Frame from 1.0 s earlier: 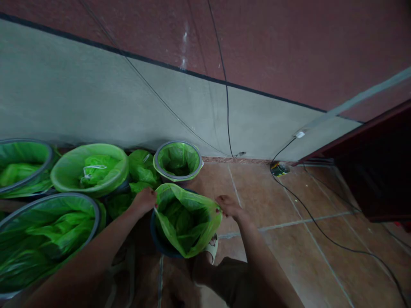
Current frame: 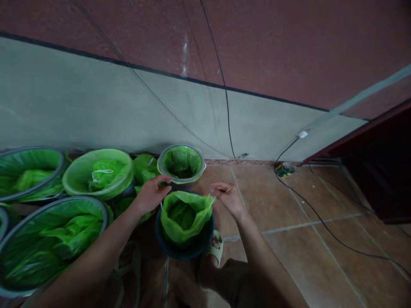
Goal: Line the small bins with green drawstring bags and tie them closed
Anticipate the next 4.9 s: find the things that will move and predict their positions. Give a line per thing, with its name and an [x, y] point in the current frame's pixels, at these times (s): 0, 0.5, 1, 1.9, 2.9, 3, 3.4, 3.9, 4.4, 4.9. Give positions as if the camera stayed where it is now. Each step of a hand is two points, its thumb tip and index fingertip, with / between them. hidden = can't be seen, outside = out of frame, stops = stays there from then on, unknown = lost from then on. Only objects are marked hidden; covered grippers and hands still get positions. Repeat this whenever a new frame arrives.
green drawstring bag: [185, 218] [178, 229] [179, 233] [183, 233] [180, 229] [178, 230] [180, 229] [181, 227] [180, 225] [180, 233]
left hand: [173, 187]/[173, 181] [193, 196]/[198, 186] [194, 202]/[198, 209] [201, 218]/[206, 219] [187, 206]/[192, 209] [187, 206]/[194, 207] [189, 197]/[192, 200] [184, 200]/[186, 203] [189, 192]/[188, 195] [194, 217]/[197, 222]
right hand: [212, 190]/[211, 187] [185, 206]/[183, 195] [200, 185]/[196, 188] [203, 184]/[196, 175] [196, 197]/[194, 195] unknown

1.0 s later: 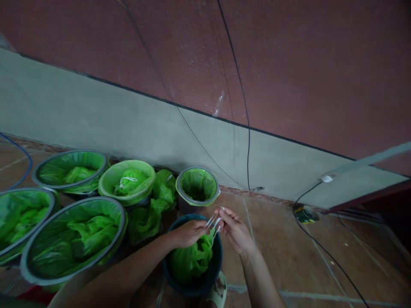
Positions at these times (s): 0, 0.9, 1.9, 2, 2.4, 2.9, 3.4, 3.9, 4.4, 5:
left hand: [210, 227]/[211, 236] [214, 247]/[218, 250] [201, 230]/[205, 234] [202, 230]/[208, 232] [205, 221]/[208, 225] [199, 223]/[200, 226] [206, 215]/[204, 219] [207, 244]/[208, 250] [204, 222]/[203, 232] [203, 230]/[204, 229]
right hand: [220, 211]/[215, 213] [224, 211]/[217, 201] [211, 222]/[209, 220] unknown

